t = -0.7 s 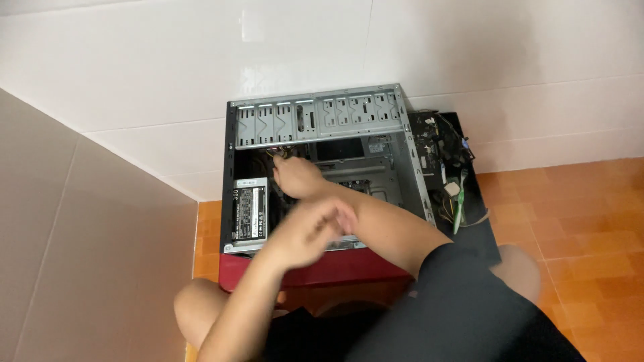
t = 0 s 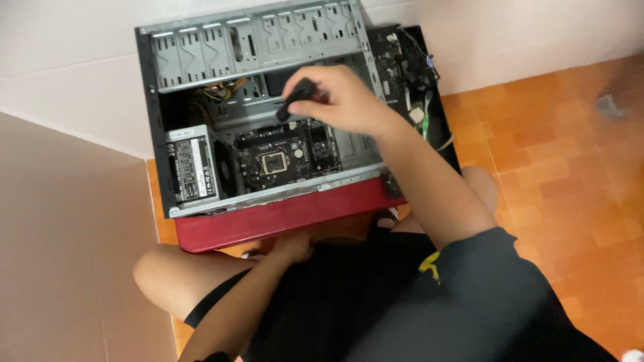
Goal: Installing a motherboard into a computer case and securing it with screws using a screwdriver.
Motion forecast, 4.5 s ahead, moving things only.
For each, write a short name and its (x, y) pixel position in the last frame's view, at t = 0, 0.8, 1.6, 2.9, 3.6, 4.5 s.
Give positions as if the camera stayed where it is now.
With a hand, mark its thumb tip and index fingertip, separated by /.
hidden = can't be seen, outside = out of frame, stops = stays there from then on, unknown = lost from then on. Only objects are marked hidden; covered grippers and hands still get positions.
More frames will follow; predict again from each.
black-handled screwdriver: (296, 100) (414, 180) (406, 179) (315, 27) (290, 43) (286, 50)
left hand: (310, 249)/(312, 240) (323, 264)/(333, 256) (321, 261)/(331, 255) (339, 215)/(350, 209) (257, 41)/(257, 27) (261, 44)/(259, 37)
right hand: (294, 106)/(288, 99) (406, 187)/(407, 182) (398, 190)/(405, 185) outside (258, 32)/(258, 30) (255, 36)/(260, 45)

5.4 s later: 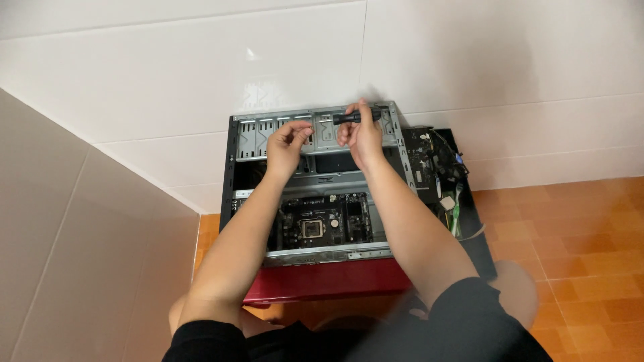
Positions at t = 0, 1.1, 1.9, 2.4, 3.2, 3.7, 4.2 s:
black-handled screwdriver: (349, 118) (343, 119) (340, 118) (353, 141) (360, 149) (364, 177) (359, 209)
small metal screw: (310, 128) (309, 124) (304, 123) (325, 152) (334, 158) (346, 190) hidden
left hand: (311, 129)/(311, 126) (308, 126)/(307, 122) (305, 125)/(304, 120) (323, 150)/(327, 145) (334, 160)/(337, 158) (343, 191)/(347, 192) (348, 234)/(344, 234)
right hand: (365, 99)/(347, 112) (350, 106)/(340, 114) (333, 115)/(330, 115) (340, 140)/(340, 140) (367, 136)/(355, 150) (364, 171)/(354, 185) (355, 216)/(348, 223)

